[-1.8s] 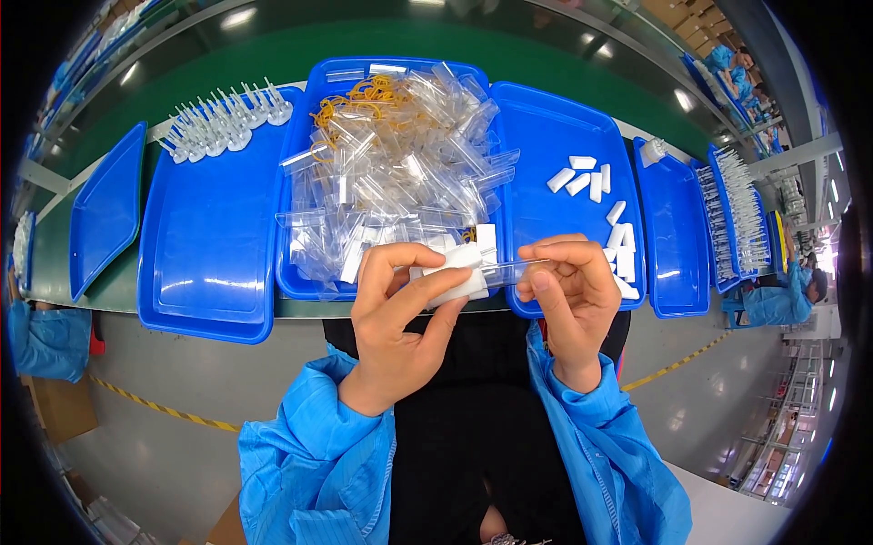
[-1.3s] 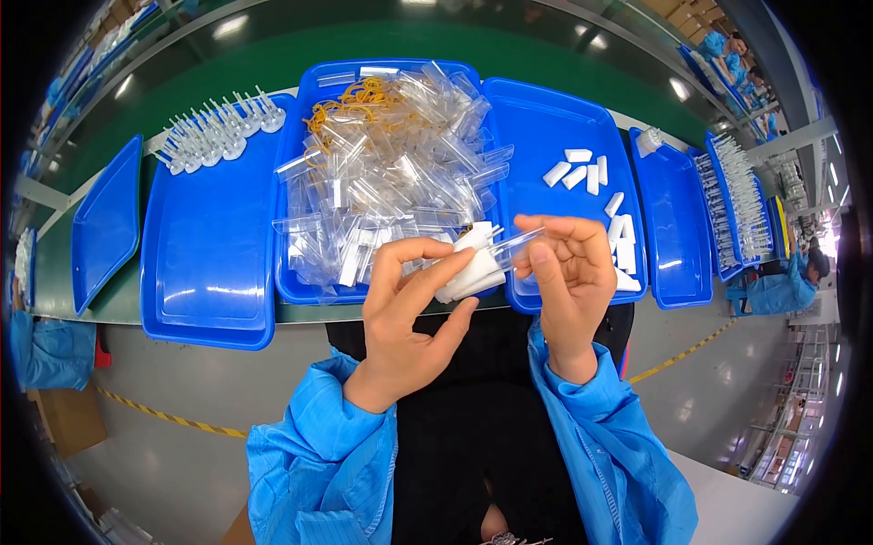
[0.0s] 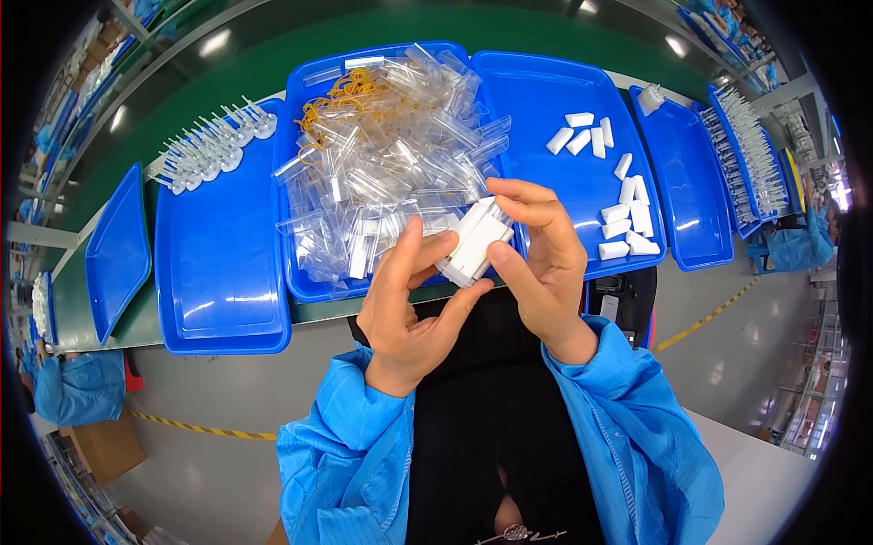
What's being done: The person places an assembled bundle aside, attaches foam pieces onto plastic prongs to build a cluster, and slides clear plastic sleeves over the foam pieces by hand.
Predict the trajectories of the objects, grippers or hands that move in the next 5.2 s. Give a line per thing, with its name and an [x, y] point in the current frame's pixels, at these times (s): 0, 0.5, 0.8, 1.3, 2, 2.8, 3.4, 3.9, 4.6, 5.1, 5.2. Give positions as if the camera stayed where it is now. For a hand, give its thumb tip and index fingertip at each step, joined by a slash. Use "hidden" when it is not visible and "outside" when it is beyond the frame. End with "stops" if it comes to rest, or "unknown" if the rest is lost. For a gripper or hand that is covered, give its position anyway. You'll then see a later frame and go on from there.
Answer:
white foam cluster on pronged plastic base: [475, 243] [455, 239] [438, 232] [401, 220] [490, 241] [530, 231] [529, 241] [532, 239] [535, 246] [539, 240] [536, 239]
clear plastic sleeve: [482, 241] [458, 237] [442, 232] hidden hidden hidden hidden hidden hidden hidden hidden
clear plastic sleeve: hidden hidden hidden [496, 158] [592, 281] [583, 292] [600, 237] [596, 234] [591, 242] [589, 235] [586, 235]
left hand: [481, 279]/[415, 215] [464, 280]/[400, 233] [447, 283]/[376, 222] [368, 247]/[373, 200] [496, 282]/[473, 252] [539, 261]/[532, 221] [544, 270]/[537, 234] [541, 264]/[542, 230] [538, 270]/[551, 245] [542, 261]/[555, 235] [540, 262]/[557, 239]
right hand: [481, 258]/[498, 205] [442, 277]/[472, 200] [457, 232]/[474, 175] [512, 162]/[514, 141] [624, 265]/[613, 244] [607, 283]/[601, 273] [632, 229]/[619, 204] [623, 235]/[615, 209] [613, 239]/[610, 215] [607, 234]/[608, 211] [607, 231]/[605, 211]

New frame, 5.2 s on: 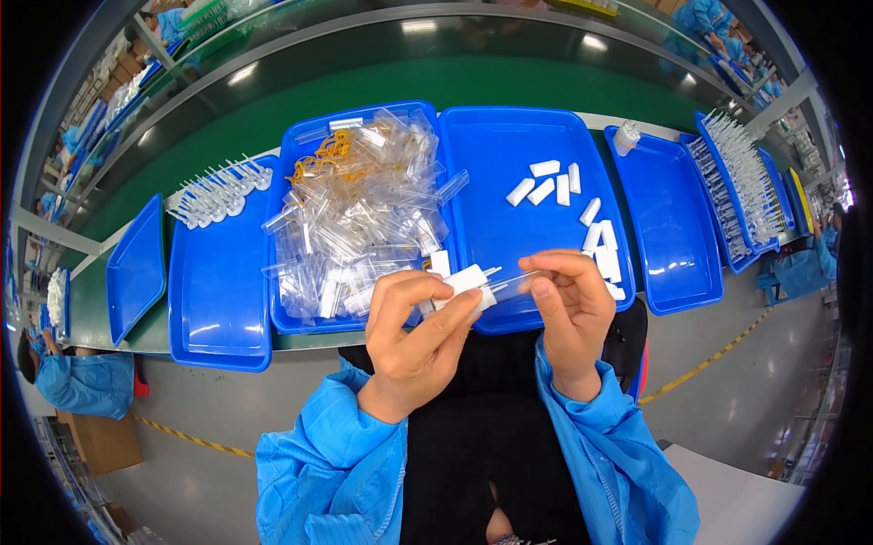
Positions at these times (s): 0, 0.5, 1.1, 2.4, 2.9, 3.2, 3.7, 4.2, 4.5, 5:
white foam cluster on pronged plastic base: [462, 290] [479, 297] [464, 283] [382, 278] [402, 279] [396, 280] [399, 281] [410, 285] [393, 284] [398, 292]
clear plastic sleeve: [513, 286] [515, 277] [486, 260] hidden hidden hidden hidden hidden hidden hidden
clear plastic sleeve: [450, 187] [450, 187] [450, 187] [463, 254] [463, 268] [439, 298] [448, 290] [448, 273] [451, 283] [463, 284]
left hand: [472, 311]/[476, 291] [480, 326]/[482, 282] [475, 310]/[444, 260] [383, 304]/[374, 270] [407, 305]/[392, 283] [415, 304]/[403, 271] [420, 303]/[405, 273] [428, 308]/[413, 279] [410, 301]/[396, 276] [420, 308]/[404, 286]
right hand: [535, 281]/[534, 262] [517, 282]/[542, 235] [457, 313]/[504, 231] [462, 254]/[457, 232] [459, 278]/[453, 252] [451, 312]/[439, 280] [454, 300]/[443, 276] [446, 275]/[435, 256] [457, 278]/[452, 260] [471, 287]/[471, 264]

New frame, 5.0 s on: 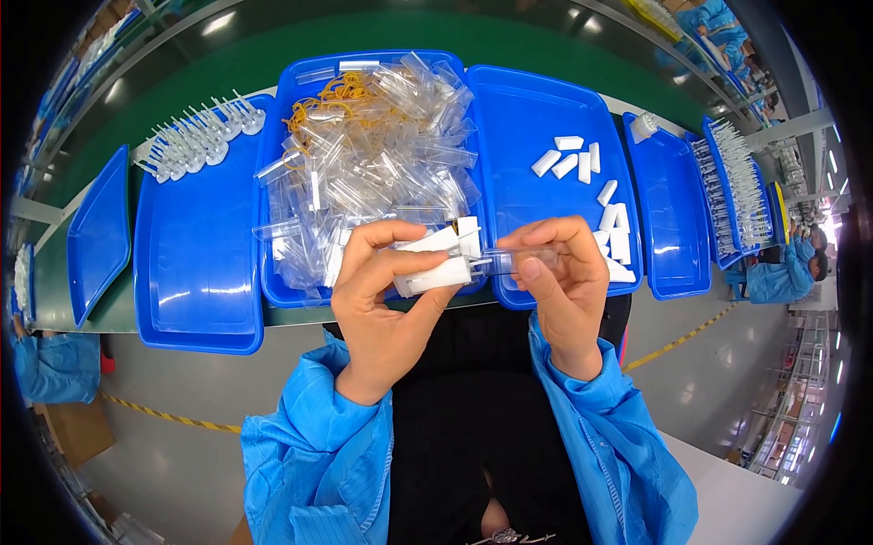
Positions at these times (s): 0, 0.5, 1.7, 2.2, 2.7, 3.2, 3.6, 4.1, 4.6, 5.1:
white foam cluster on pronged plastic base: [434, 263] [436, 261] [465, 264] [479, 252] [466, 276] [482, 307] [478, 309] [472, 277] [422, 264] [419, 266]
clear plastic sleeve: [522, 260] [508, 260] [511, 238] [496, 233] [523, 265] [500, 299] [489, 302] [476, 280] hidden hidden
clear plastic sleeve: hidden hidden hidden hidden hidden hidden hidden hidden [458, 149] [498, 222]
left hand: [456, 281]/[444, 256] [451, 277]/[444, 255] [471, 292]/[472, 251] [483, 284]/[474, 235] [466, 305]/[445, 236] [476, 333]/[460, 248] [472, 335]/[466, 259] [456, 302]/[461, 266] [433, 294]/[415, 253] [433, 291]/[415, 267]
right hand: [526, 263]/[527, 238] [509, 271]/[516, 247] [504, 247]/[526, 201] [459, 281]/[515, 211] [534, 262]/[563, 211] [523, 296]/[567, 263] [518, 298]/[538, 294] [493, 287]/[503, 228] [476, 177]/[475, 150] [495, 238]/[490, 211]

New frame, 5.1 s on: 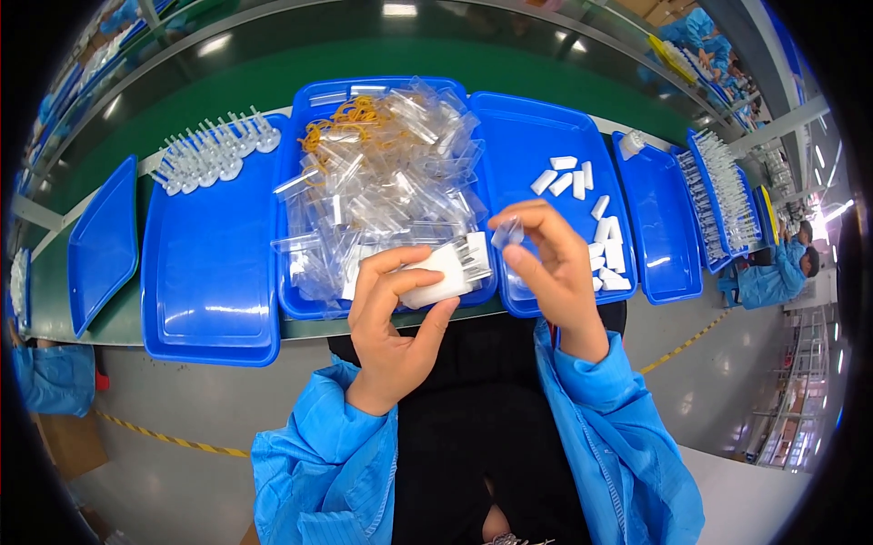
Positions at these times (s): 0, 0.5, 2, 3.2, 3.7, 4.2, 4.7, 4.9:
white foam cluster on pronged plastic base: [436, 275] [455, 271] [435, 280] [447, 283] [465, 267] [484, 257] stops
clear plastic sleeve: [507, 233] [531, 263] [518, 279] [511, 283] [513, 244] [518, 237] [489, 256] [486, 256]
left hand: [449, 299]/[434, 276] [466, 302]/[439, 252] [455, 301]/[444, 282] [464, 304]/[460, 288] [464, 296]/[464, 254] [477, 282]/[468, 250] [485, 284]/[455, 233] [484, 285]/[456, 233]
right hand: [505, 248]/[499, 224] [530, 280]/[515, 255] [518, 285]/[530, 256] [503, 288]/[513, 263] [481, 277]/[539, 211] [457, 291]/[541, 206] [460, 285]/[517, 222] [461, 285]/[511, 224]

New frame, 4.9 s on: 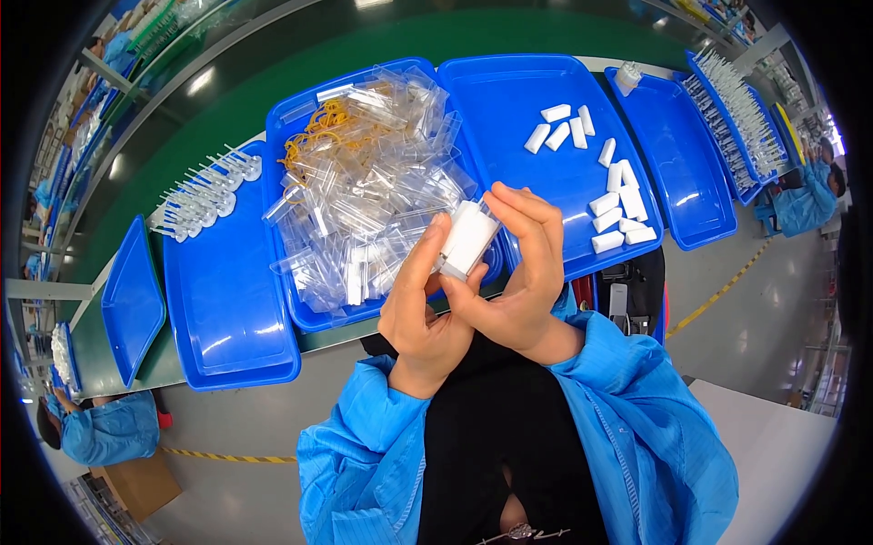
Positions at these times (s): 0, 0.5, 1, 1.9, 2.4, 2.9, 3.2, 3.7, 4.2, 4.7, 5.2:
white foam cluster on pronged plastic base: [467, 238] [421, 250] [425, 253] [440, 261] [441, 265] [442, 267] [440, 262] [445, 262] [459, 246] [473, 234] [498, 249]
clear plastic sleeve: hidden hidden [496, 201] [514, 235] [503, 237] [508, 251] [504, 254] [509, 243] [504, 230] [487, 215] hidden
left hand: [480, 267]/[431, 223] [439, 275]/[407, 243] [433, 283]/[413, 268] [461, 284]/[440, 253] [464, 288]/[446, 262] [468, 287]/[449, 262] [466, 281]/[448, 260] [471, 282]/[455, 260] [478, 276]/[463, 232] [473, 259]/[437, 221] [501, 308]/[468, 201]
right hand: [456, 272]/[489, 199] [477, 154]/[464, 121] [486, 214]/[479, 190] [524, 243]/[505, 202] [541, 216]/[517, 210] [525, 222]/[514, 222] [516, 238]/[517, 229] [512, 240]/[516, 227] [505, 225]/[523, 182] [465, 270]/[496, 172] [512, 290]/[502, 196]

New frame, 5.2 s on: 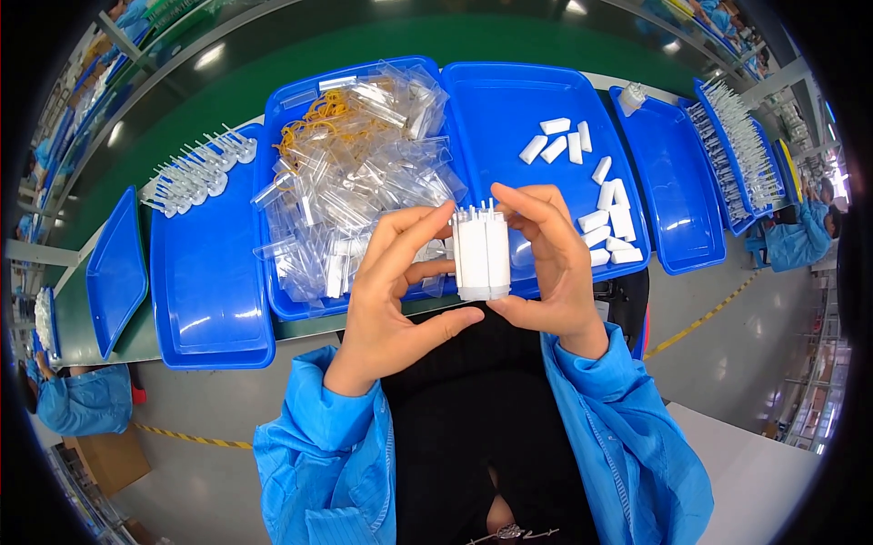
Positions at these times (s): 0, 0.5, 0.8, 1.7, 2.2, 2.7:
white foam cluster on pronged plastic base: [482, 255] [490, 270] [491, 276] [515, 260] [521, 272] [558, 323]
left hand: [479, 314]/[456, 204] [495, 311]/[486, 218] [490, 310]/[487, 224] [504, 305]/[505, 220] [524, 304]/[500, 216] [551, 351]/[576, 293]
right hand: [492, 297]/[491, 201] [499, 312]/[496, 222] [499, 316]/[496, 231] [521, 298]/[511, 197] [522, 314]/[520, 196] [542, 352]/[559, 239]

